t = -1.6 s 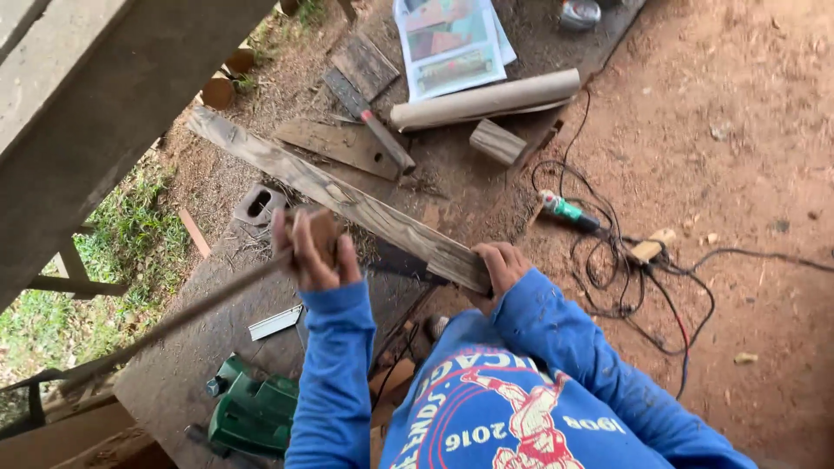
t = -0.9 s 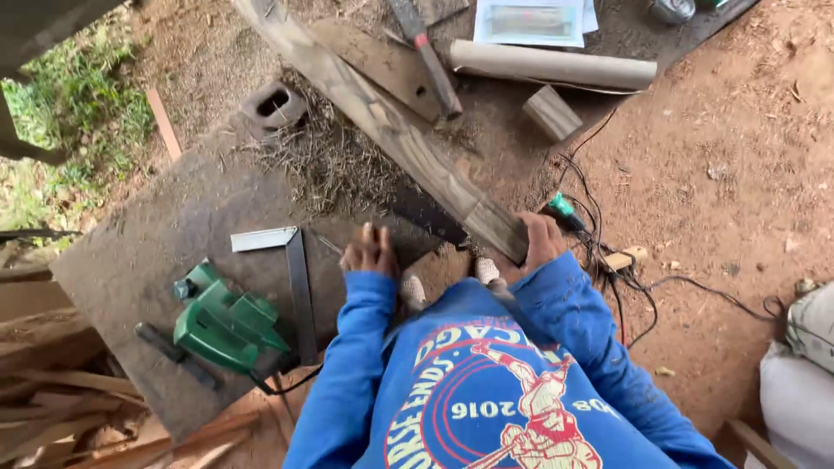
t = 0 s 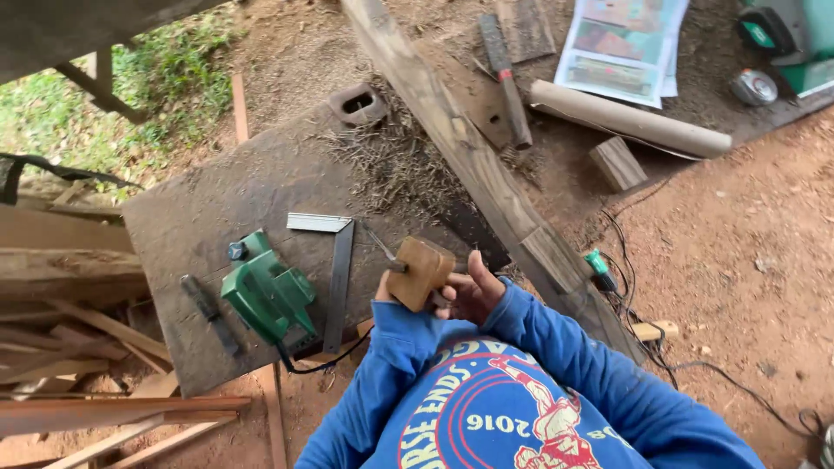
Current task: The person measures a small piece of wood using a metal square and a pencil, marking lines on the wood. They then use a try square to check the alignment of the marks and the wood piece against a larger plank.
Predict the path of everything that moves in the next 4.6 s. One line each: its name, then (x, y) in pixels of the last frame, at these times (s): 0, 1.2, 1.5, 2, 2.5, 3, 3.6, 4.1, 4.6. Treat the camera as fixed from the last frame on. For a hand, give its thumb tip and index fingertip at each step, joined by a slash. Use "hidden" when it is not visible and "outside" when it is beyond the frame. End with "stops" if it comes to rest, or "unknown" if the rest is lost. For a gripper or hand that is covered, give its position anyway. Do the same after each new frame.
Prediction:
wooden marking gauge with long rod: (421, 272) (425, 279) (413, 272) (424, 253) (455, 219) (484, 199) (516, 207) (519, 206) (542, 214)
dark metal chisel: (210, 314) (210, 314) (207, 303) (190, 313) (344, 276) (375, 227) (454, 239) (383, 237) (384, 247)
left hand: (393, 267)/(437, 265) (219, 356)/(220, 355) (231, 310)/(195, 316) (220, 321)/(199, 323) (379, 294)/(365, 281) (392, 250)/(380, 252) (452, 303)/(452, 278) (415, 256)/(415, 252) (432, 261)/(426, 251)
right hand: (478, 252)/(438, 288) (423, 258)/(405, 248) (418, 243)/(397, 237) (442, 245)/(404, 217) (481, 204)/(438, 181) (509, 180)/(469, 167) (550, 215)/(481, 175) (544, 203)/(494, 173) (579, 223)/(524, 180)

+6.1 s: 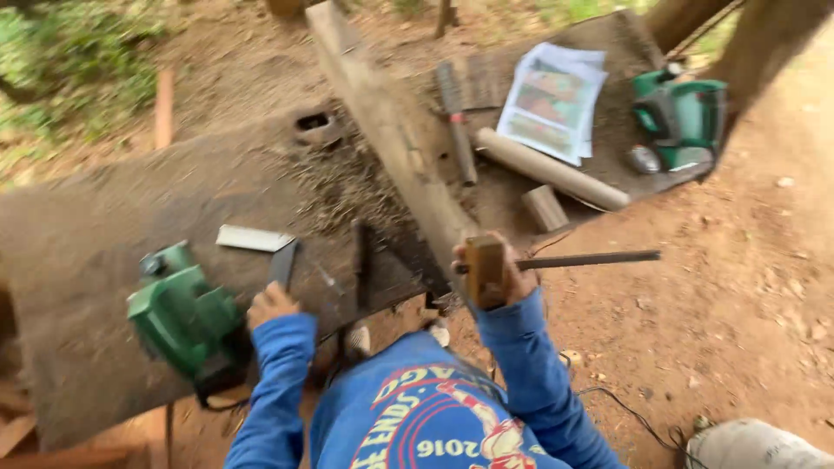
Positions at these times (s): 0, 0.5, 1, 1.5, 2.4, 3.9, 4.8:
metal try square: (281, 264) (291, 268) (304, 259) (333, 261) stops
left hand: (300, 301)/(279, 288) (291, 291)/(288, 289) (328, 249)/(337, 255) (354, 256)/(364, 259) (367, 270)/(358, 243) (356, 271)/(352, 259) (359, 267)/(352, 259)
right hand: (511, 253)/(487, 236) (501, 255)/(483, 239) (512, 258)/(492, 240) (520, 261)/(502, 242) stops

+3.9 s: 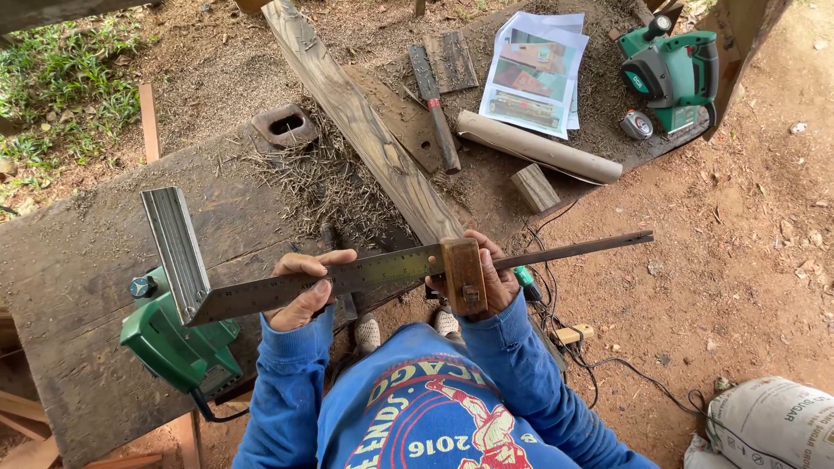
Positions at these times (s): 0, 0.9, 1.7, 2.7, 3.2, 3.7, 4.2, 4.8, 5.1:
wooden marking gauge with long rod: (464, 276) (465, 276) (464, 277) (482, 274) (498, 263) (495, 263) (495, 272) (480, 285) (479, 291)
dark metal chisel: (341, 287) (341, 287) (341, 287) (341, 287) (355, 259) (358, 316) (399, 299) (334, 268) (376, 272)
metal try square: (274, 290) (270, 287) (265, 292) (243, 284) (243, 284) (243, 284) (243, 284) (243, 284) (259, 285)
left hand: (323, 282)/(317, 271) (325, 278)/(317, 270) (324, 281)/(314, 275) (318, 267)/(281, 267) (367, 279)/(353, 264) (400, 317)/(392, 295) (421, 303)/(409, 287) (344, 269)/(322, 255) (290, 294)/(253, 295)
right hand: (489, 255)/(473, 233) (491, 256)/(475, 233) (490, 257)/(475, 234) (508, 257)/(492, 235) (526, 264)/(505, 225) (534, 285)/(498, 225) (529, 275)/(503, 228) (505, 268)/(487, 249) (503, 276)/(487, 254)

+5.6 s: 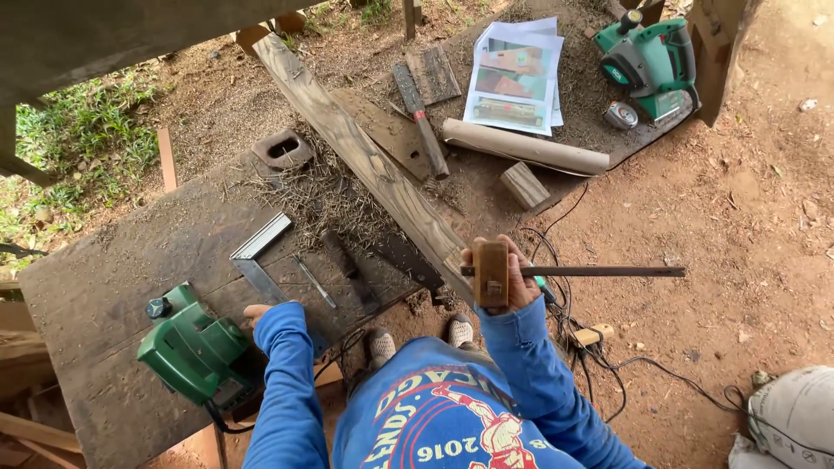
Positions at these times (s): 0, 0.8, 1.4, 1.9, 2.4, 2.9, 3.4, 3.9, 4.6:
wooden marking gauge with long rod: (491, 272) (523, 283) (518, 284) (503, 280) (499, 280) (502, 280) (500, 283) (499, 284) (550, 278)
metal try square: (262, 284) (263, 276) (263, 278) (295, 264) (350, 265) (355, 264) (344, 268) (341, 271) (253, 277)
left hand: (289, 299)/(248, 310) (281, 288)/(241, 306) (263, 277)/(240, 292) (273, 270)/(292, 276) (340, 278)/(344, 281) (347, 274)/(353, 278) (343, 276)/(347, 279) (342, 277)/(346, 280) (262, 274)/(270, 272)
right hand: (514, 260)/(500, 239) (549, 271)/(538, 249) (546, 271)/(535, 248) (530, 265)/(518, 245) (527, 266)/(515, 246) (528, 265)/(516, 246) (527, 268)/(514, 248) (525, 267)/(512, 247) (579, 265)/(565, 243)

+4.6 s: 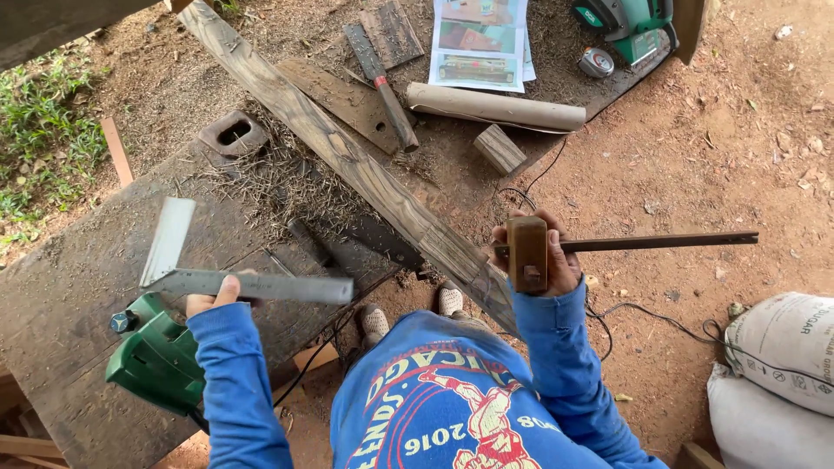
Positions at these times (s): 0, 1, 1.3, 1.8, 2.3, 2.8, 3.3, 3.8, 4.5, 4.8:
wooden marking gauge with long rod: (528, 253) (378, 320) (366, 309) (268, 274) (261, 269) (260, 269) (261, 270) (269, 269) stops
small wooden block: hidden (465, 248) (465, 248) (462, 254) (461, 268) (471, 262) (444, 238) (458, 234) (451, 237) (450, 237)
left hand: (227, 276)/(236, 272) (401, 384)/(387, 286) (383, 330)/(370, 282) (286, 278)/(257, 263) (286, 277)/(244, 269) (284, 277)/(244, 269) (284, 279)/(244, 271) (290, 282)/(252, 270) stops
right hand: (557, 237)/(541, 214) (379, 301)/(384, 288) (388, 299)/(384, 280) (449, 279)/(477, 240) (448, 294)/(466, 250) (458, 286)/(479, 242) (444, 259)/(470, 208) (443, 255)/(456, 227) (436, 259)/(448, 233) (436, 260)/(449, 234)

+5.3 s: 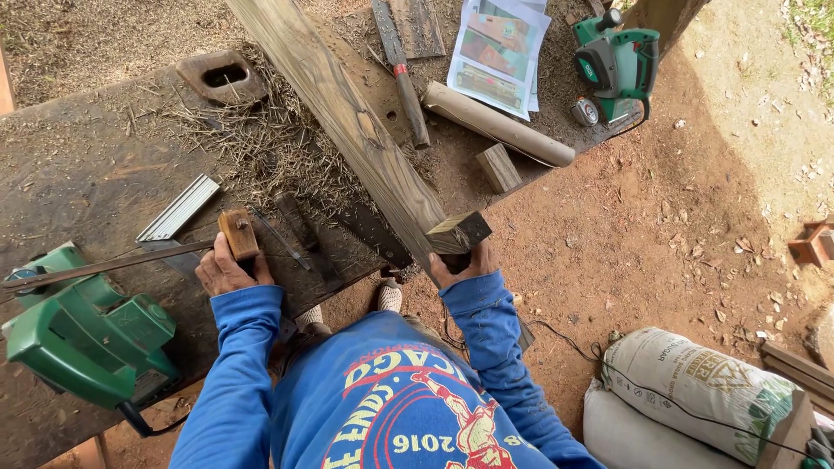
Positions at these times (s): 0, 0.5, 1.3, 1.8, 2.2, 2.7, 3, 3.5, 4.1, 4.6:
small wooden block: (459, 236) (459, 236) (457, 235) (451, 226) (451, 226) (456, 228) (465, 243) (471, 248) (469, 241) (468, 242)
long wooden plank: (362, 143) (362, 143) (362, 143) (377, 143) (391, 139) (381, 146) (370, 129) (355, 107) stops
left hand: (259, 252)/(218, 234) (259, 254)/(217, 235) (261, 251)/(219, 233) (278, 268)/(222, 243) (417, 233)/(411, 207) (425, 238)/(445, 191) (417, 221)/(444, 178) stops
right hand: (434, 259)/(457, 231) (435, 257)/(458, 228) (430, 260)/(461, 230) (473, 318)/(507, 269) (471, 302)/(505, 251) (438, 252)/(477, 228) (440, 258)/(476, 238) (444, 260)/(471, 239) (440, 250)/(465, 229) (439, 250)/(463, 231)

